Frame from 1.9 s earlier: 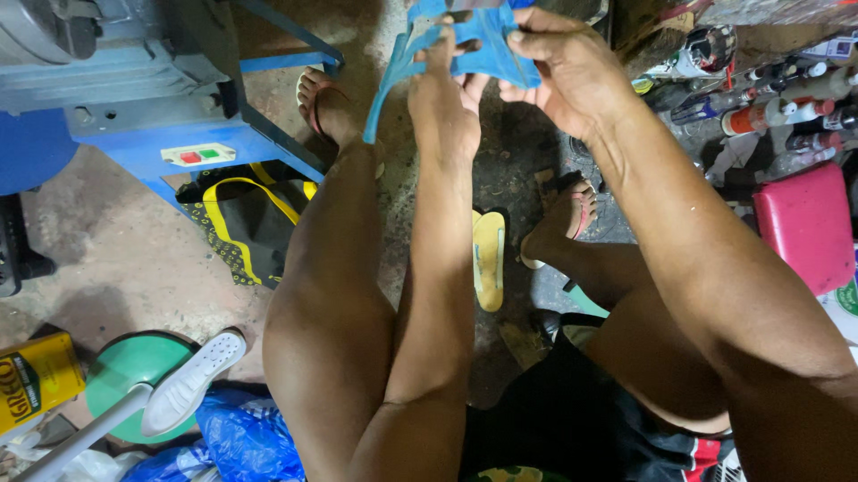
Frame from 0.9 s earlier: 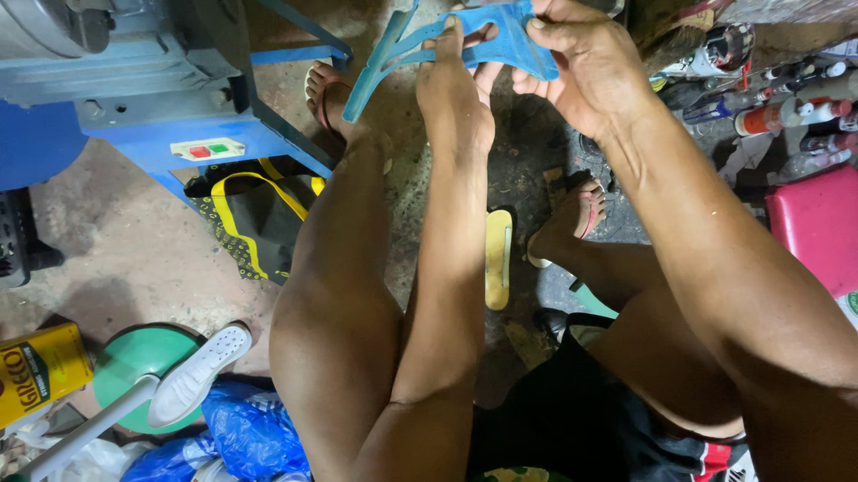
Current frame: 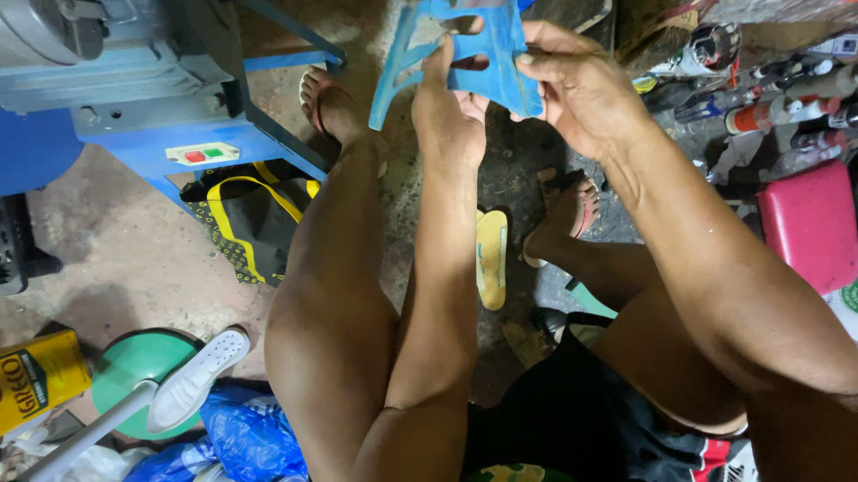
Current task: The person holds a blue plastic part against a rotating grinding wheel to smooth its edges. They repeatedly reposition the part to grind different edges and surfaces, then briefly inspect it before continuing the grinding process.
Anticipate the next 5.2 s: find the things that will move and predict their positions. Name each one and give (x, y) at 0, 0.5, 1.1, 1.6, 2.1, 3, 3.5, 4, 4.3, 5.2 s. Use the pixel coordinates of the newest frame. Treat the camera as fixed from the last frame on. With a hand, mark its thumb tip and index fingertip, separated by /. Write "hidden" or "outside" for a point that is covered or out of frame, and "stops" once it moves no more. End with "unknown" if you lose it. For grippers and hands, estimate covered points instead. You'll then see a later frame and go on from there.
blue slotted plastic sandal piece: (466, 47) (529, 91) (497, 69) (475, 54) (460, 67) (471, 57) (477, 63) (489, 60) (487, 71) (480, 57)
left hand: (440, 52)/(457, 40) (497, 90)/(455, 84) (465, 61)/(465, 46) (428, 23)/outside (413, 36)/(419, 6) (412, 20)/outside (418, 23)/(432, 3) (423, 20)/outside (462, 34)/(465, 27) (437, 27)/(410, 30)
right hand: (521, 67)/(499, 44) (552, 76)/(538, 65) (521, 54)/(511, 50) (506, 20)/(499, 12) (486, 30)/(471, 20) (501, 5)/(496, 26) (511, 15)/(502, 19) (521, 9)/(515, 20) (517, 41)/(505, 36) (524, 42)/(509, 39)

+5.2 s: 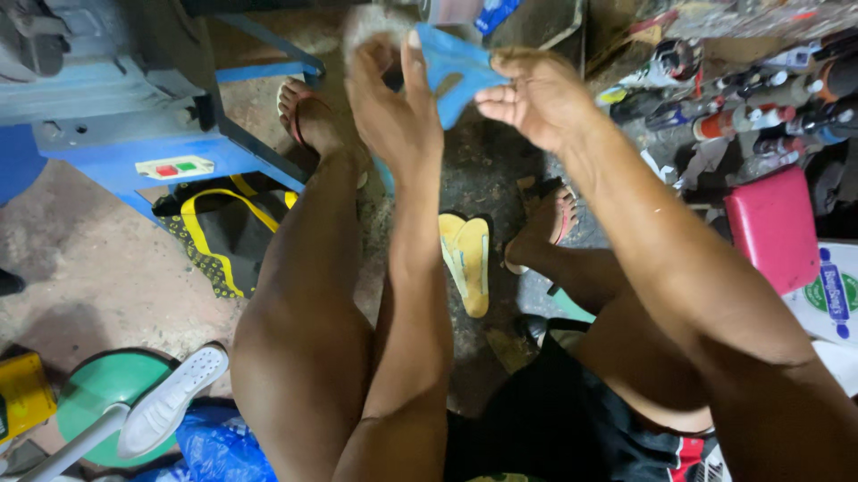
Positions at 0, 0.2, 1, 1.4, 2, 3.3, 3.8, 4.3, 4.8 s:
blue slotted plastic sandal piece: (453, 72) (406, 53) (382, 40) (367, 40) (376, 36) (374, 47) (382, 63) stops
left hand: (409, 43)/(383, 46) (468, 74)/(455, 96) (377, 37)/(408, 32) (375, 28)/(411, 38) (376, 28)/(406, 32) (392, 25)/(402, 34) (403, 62)/(400, 62) (401, 46)/(407, 49) (408, 65)/(411, 71)
right hand: (495, 58)/(481, 54) (501, 52)/(483, 37) (454, 48)/(446, 41) (455, 50)/(445, 25) (458, 51)/(456, 31) (440, 47)/(426, 35) (442, 82)/(432, 24) (443, 51)/(430, 20) (443, 74)/(435, 16)

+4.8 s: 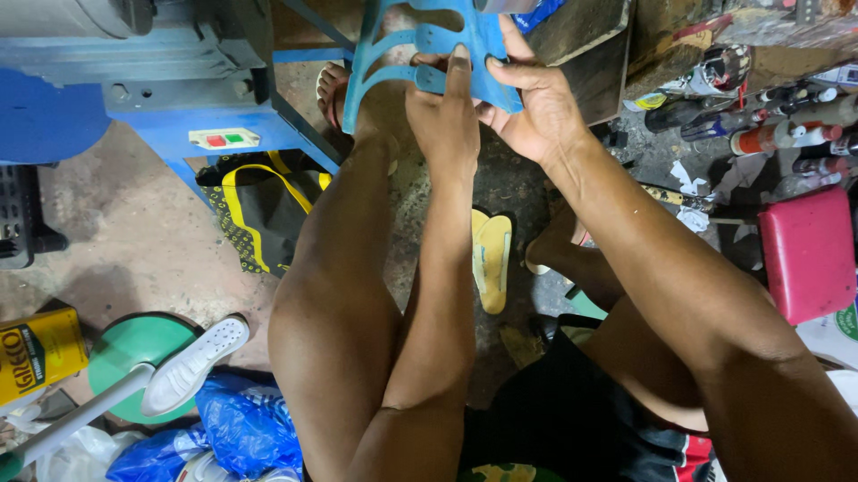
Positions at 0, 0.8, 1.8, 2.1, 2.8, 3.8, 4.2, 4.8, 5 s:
blue slotted plastic sandal piece: (436, 47) (533, 123) (489, 85) (492, 88) (484, 92) (480, 89) (478, 83) (500, 87) (496, 95)
left hand: (459, 53)/(461, 59) (510, 100)/(472, 54) (439, 15)/(448, 2) (443, 26)/(445, 2) (452, 39)/(449, 16) (453, 31)/(451, 16) (460, 54)/(455, 33) (473, 34)/(474, 15) (461, 23)/(457, 9)
right hand: (493, 64)/(490, 7) (533, 108)/(527, 98) (525, 22)/(512, 36) (526, 23)/(520, 35) (520, 42)/(511, 46) (512, 37)/(504, 29) (509, 51)/(499, 42) (538, 27)/(528, 28) (524, 35)/(514, 31)

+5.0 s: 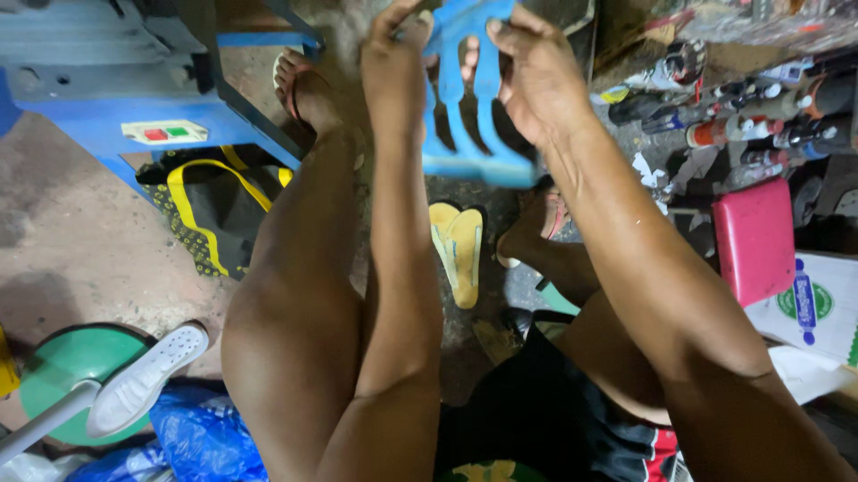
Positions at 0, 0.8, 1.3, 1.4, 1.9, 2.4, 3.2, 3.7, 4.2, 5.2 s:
blue slotted plastic sandal piece: (463, 86) (444, 17) (430, 13) (436, 8) (449, 12) (431, 14) (430, 13) (383, 36) (403, 24) (415, 22)
left hand: (424, 8)/outside (468, 16)/(479, 17) (430, 5)/(448, 2) (429, 12)/outside (434, 10)/(454, 11) (425, 23)/(447, 17) (432, 22)/(446, 12) outside (414, 8)/(435, 6) outside/(462, 18)
right hand: (491, 23)/(480, 18) (500, 23)/(502, 16) (483, 13)/(477, 12) (482, 14)/(476, 11) (487, 18)/(483, 10) (482, 26)/(479, 13) (491, 22)/(489, 15) (474, 12)/(471, 11) (470, 16)/(469, 15) (484, 11)/(478, 11)

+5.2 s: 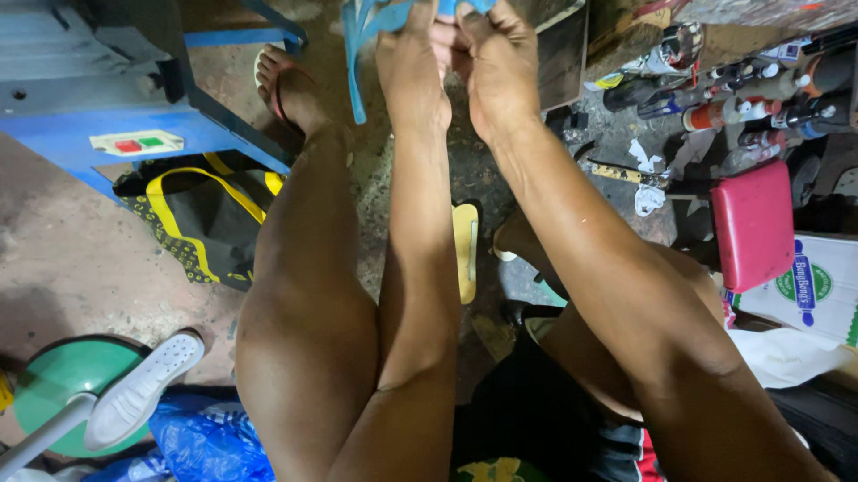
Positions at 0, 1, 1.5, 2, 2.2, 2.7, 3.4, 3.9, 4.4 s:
blue slotted plastic sandal piece: (391, 16) (350, 26) (352, 32) (360, 21) (359, 23) (434, 24) (526, 103) (520, 119) (438, 56)
left hand: outside/(442, 10) outside outside outside outside (455, 35)/(448, 23) (496, 95)/(510, 103) (484, 75)/(486, 60) outside/(394, 4)
right hand: (464, 2)/(457, 2) outside/(447, 4) outside/(441, 2) outside outside (490, 51)/(482, 53) (565, 99)/(565, 58) (532, 72)/(536, 75) (456, 11)/(451, 3)

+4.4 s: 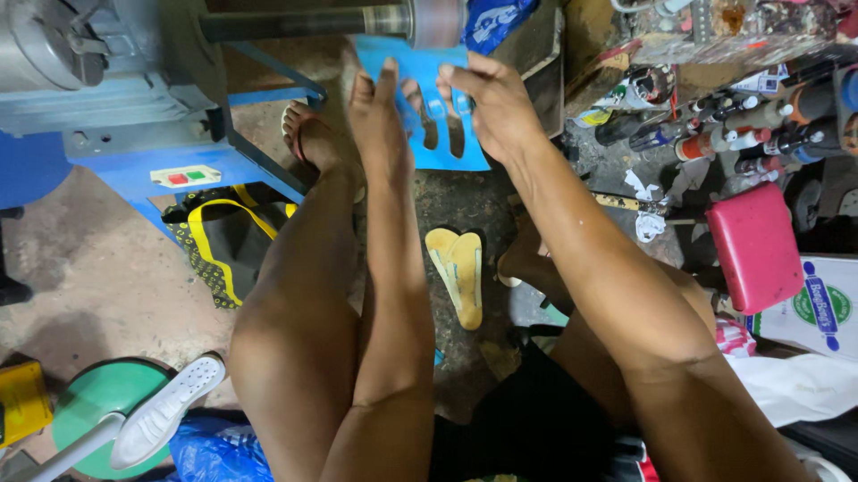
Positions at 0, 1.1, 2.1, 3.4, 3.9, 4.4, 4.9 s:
blue slotted plastic sandal piece: (429, 102) (436, 92) (483, 104) (495, 194) (378, 203) (397, 193) (466, 160)
left hand: (390, 60)/(393, 64) (401, 62)/(406, 58) (458, 87)/(463, 84) (393, 147)/(395, 127) (308, 165)/(333, 171) (283, 184)/(291, 177) (409, 114)/(414, 111)
right hand: (441, 67)/(437, 61) (453, 68)/(448, 61) (508, 103)/(505, 98) (518, 190)/(510, 182) unknown

